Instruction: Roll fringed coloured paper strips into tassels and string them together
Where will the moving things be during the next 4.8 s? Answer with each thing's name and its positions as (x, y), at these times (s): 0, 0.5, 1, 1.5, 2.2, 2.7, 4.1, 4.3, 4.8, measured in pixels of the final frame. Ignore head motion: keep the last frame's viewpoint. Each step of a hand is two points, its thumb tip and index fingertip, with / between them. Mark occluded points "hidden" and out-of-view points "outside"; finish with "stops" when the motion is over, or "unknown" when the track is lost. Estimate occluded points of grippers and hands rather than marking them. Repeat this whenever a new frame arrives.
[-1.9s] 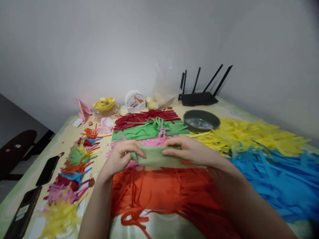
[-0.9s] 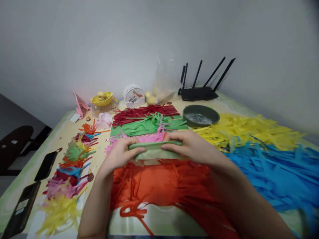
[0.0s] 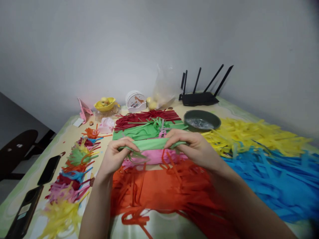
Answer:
green fringed paper tassel: (150, 144) (152, 144) (152, 144) (151, 142) (152, 144) (152, 144) (154, 147) (148, 148) (142, 147)
left hand: (131, 149)/(138, 153) (141, 147)/(136, 149) (141, 147)/(139, 144) (136, 146)/(140, 150) (141, 148)/(140, 143) (140, 148)/(144, 144) (143, 149)/(152, 146) (140, 147)/(148, 144) (134, 137)/(136, 133)
right hand: (177, 146)/(166, 150) (166, 143)/(166, 138) (167, 144)/(163, 140) (170, 142)/(164, 146) (168, 145)/(166, 145) (168, 143)/(162, 142) (160, 146)/(154, 146) (149, 152)/(150, 154) (134, 139)/(130, 137)

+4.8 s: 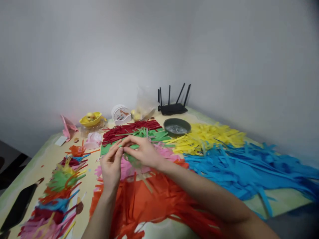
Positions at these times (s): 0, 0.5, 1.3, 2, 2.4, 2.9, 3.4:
green fringed paper tassel: (131, 157) (118, 165) (135, 170) (128, 165) (127, 160) (131, 179) (126, 205)
left hand: (122, 149)/(124, 144) (109, 147)/(107, 145) (137, 153)/(137, 153) (134, 157)/(136, 157) (130, 156)/(131, 156) (133, 158)/(130, 158) (129, 188)/(126, 185)
right hand: (122, 150)/(119, 148) (171, 123)/(172, 121) (150, 146)/(150, 147) (137, 155)/(138, 155) (133, 154)/(134, 153) (133, 155)/(135, 157) (135, 186)/(140, 181)

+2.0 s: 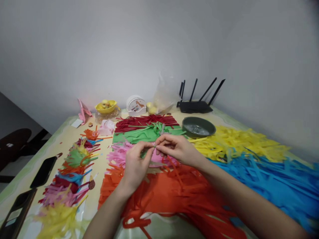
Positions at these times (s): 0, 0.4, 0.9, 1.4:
green fringed paper tassel: (145, 155) (144, 150) (149, 170) (145, 195)
left hand: (153, 149)/(154, 149) (148, 147)/(149, 147) (153, 150)/(149, 150) (150, 180)/(144, 175)
right hand: (156, 147)/(156, 148) (152, 146)/(152, 145) (156, 147)/(155, 149) (162, 179)/(162, 175)

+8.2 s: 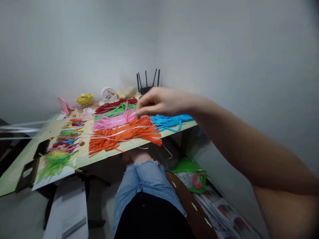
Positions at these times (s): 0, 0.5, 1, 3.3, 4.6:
thin white ribbon: (95, 135) (127, 160) (123, 143) hidden (116, 133)
right hand: (136, 114)/(141, 118) (152, 125)/(155, 128) (121, 134)/(120, 139) (134, 94)/(136, 96) (115, 129)/(117, 133)

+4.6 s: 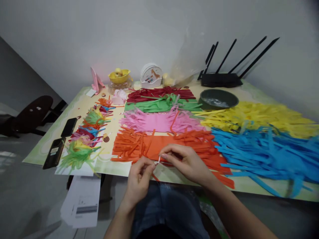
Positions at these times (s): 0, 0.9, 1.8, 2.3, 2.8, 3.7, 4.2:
green fringed paper tassel: (77, 158) (77, 158) (77, 158) (77, 158) (77, 158) (69, 159) (69, 155)
thin white ribbon: (159, 161) (151, 160) (151, 159) (145, 173) (131, 165) (119, 159) (118, 166)
left hand: (154, 164)/(154, 171) (148, 161)/(149, 167) (142, 163)/(142, 171) (146, 176)/(145, 182) (101, 165)/(101, 156) (88, 156)/(94, 146) (89, 148)/(95, 141)
right hand: (161, 156)/(160, 160) (152, 158)/(153, 159) (157, 152)/(157, 153) (148, 157)/(148, 160) unknown

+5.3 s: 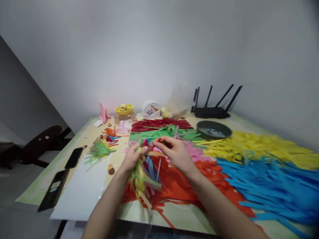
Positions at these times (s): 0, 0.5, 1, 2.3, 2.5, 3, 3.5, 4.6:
green fringed paper tassel: (137, 166) (151, 158) (157, 157) (161, 158) (153, 157) (155, 158) (158, 157) (159, 154)
bunch of multicoloured paper tassels: (146, 169) (162, 164) (165, 162) (169, 163) (163, 159) (165, 164) (167, 161) (170, 160)
thin white ribbon: (159, 171) (175, 172) (178, 171) (183, 173) (183, 168) (182, 171) (187, 181) (187, 180)
left hand: (150, 150)/(150, 152) (161, 147)/(157, 147) (166, 149)/(164, 151) (171, 154)/(169, 157) (153, 142)/(155, 144) (167, 153)/(165, 153) (166, 151)/(164, 151) (167, 151)/(164, 154)
right hand: (153, 143)/(153, 148) (174, 147)/(170, 146) (174, 150)/(175, 153) (172, 149)/(171, 151) (178, 145)/(176, 147) (178, 146)/(173, 143) (172, 153)/(174, 152) (174, 152)/(175, 151)

